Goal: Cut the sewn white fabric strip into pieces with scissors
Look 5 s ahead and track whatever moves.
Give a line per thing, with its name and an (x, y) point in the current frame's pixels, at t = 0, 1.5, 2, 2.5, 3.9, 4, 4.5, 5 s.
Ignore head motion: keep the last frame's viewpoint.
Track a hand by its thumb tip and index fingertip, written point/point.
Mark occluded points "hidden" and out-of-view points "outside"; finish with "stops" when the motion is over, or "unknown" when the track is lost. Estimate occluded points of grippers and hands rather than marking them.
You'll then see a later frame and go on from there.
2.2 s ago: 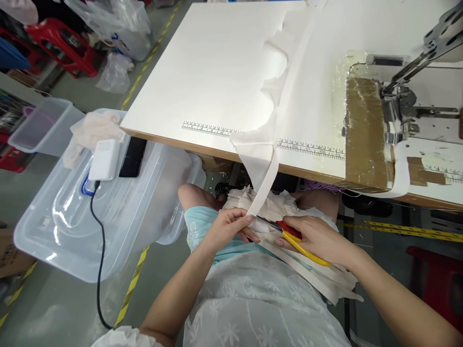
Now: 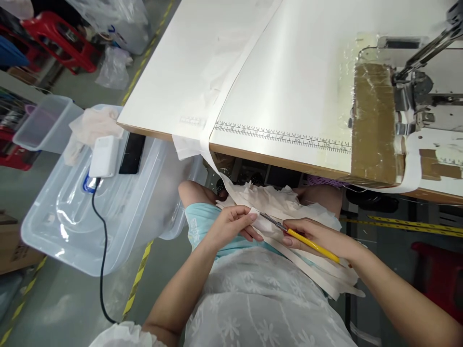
yellow and red handled scissors: (292, 232) (315, 226) (313, 236) (312, 246) (295, 235) (297, 240) (322, 239) (297, 234)
sewn white fabric strip: (221, 87) (226, 74) (240, 82) (278, 95) (281, 95) (281, 95) (260, 94) (260, 94)
left hand: (262, 213)/(254, 222) (244, 162)/(239, 150) (225, 119)/(225, 134) (259, 216)/(255, 221) (243, 198)/(239, 186) (242, 184)/(235, 169) (221, 204)/(219, 204) (264, 217)/(256, 225)
right hand: (277, 242)/(296, 242) (288, 223)/(295, 227) unknown

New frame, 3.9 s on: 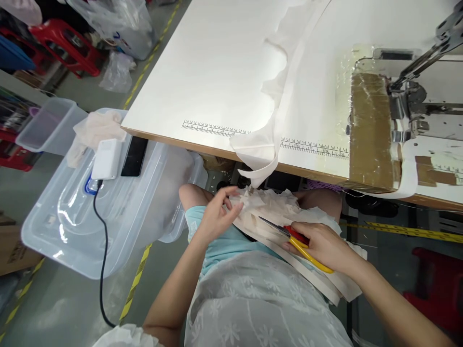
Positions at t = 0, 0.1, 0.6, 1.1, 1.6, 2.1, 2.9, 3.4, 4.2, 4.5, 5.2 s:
yellow and red handled scissors: (295, 239) (297, 244) (322, 243) (297, 238) (291, 238) (289, 237) (336, 244) (321, 243) (300, 242) (289, 236) (286, 236)
sewn white fabric strip: (282, 101) (282, 101) (261, 100) (261, 101) (259, 103) (259, 103) (264, 87) (264, 96) (284, 105) stops
left hand: (244, 201)/(240, 189) (243, 187)/(236, 173) (222, 206)/(220, 207) (264, 220)/(256, 228) (260, 219)/(255, 228) (259, 219)/(255, 230) (258, 162)/(252, 148) (259, 126)/(257, 127) (256, 219)/(251, 226) stops
right hand: (278, 240)/(302, 243) (281, 244)/(303, 249) (302, 245)/(320, 253) (284, 248)/(302, 250) (276, 248)/(299, 245) (275, 241)/(299, 244) (307, 235)/(307, 234) unknown

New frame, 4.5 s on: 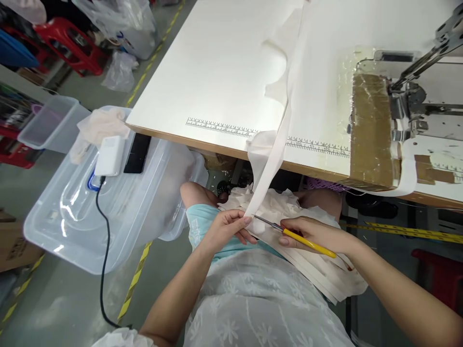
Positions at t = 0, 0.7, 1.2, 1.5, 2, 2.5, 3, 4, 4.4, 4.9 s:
yellow and red handled scissors: (289, 232) (286, 233) (284, 231) (298, 242) (311, 237) (296, 234) (290, 233) (286, 233) (318, 238) (335, 253)
sewn white fabric strip: (287, 106) (287, 108) (292, 104) (291, 101) (253, 94) (258, 94) (254, 98) (254, 97) (259, 91) (259, 105)
left hand: (254, 218)/(251, 223) (256, 218)/(252, 225) (252, 215)/(250, 220) (257, 184)/(254, 178) (239, 218)/(244, 216) (264, 220)/(263, 226) (258, 213)/(254, 222) (264, 217)/(259, 225) (259, 168)/(251, 159) (246, 116)/(246, 130)
right hand: (275, 241)/(295, 239) (273, 234)/(299, 237) (271, 231)/(296, 236) (280, 241)/(302, 246) (293, 241)/(313, 246) (282, 241)/(299, 244) (275, 241)/(295, 242) (271, 234)/(293, 237) (292, 230)/(300, 235) unknown

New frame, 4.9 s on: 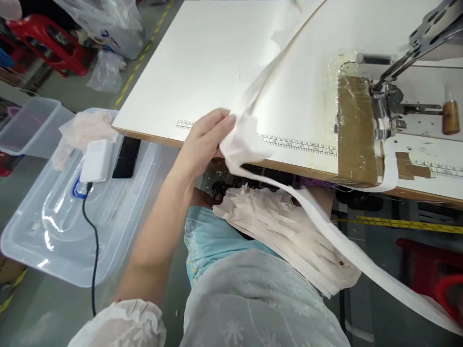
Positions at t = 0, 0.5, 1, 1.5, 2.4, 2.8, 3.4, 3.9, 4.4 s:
yellow and red handled scissors: (328, 249) (343, 261) (285, 235) (283, 235) (307, 249) (311, 247) (293, 237) (285, 236) (284, 237)
sewn white fabric strip: (250, 106) (286, 114) (291, 113) (289, 113) (291, 110) (264, 92) (228, 99) (227, 102) (227, 104)
left hand: (236, 118)/(237, 131) (263, 219)/(258, 223) (254, 217)/(250, 225) (254, 217)/(249, 226) (266, 202)/(272, 205) (218, 200)/(224, 204) (261, 218)/(257, 223) (258, 217)/(251, 227) (257, 217)/(252, 226)

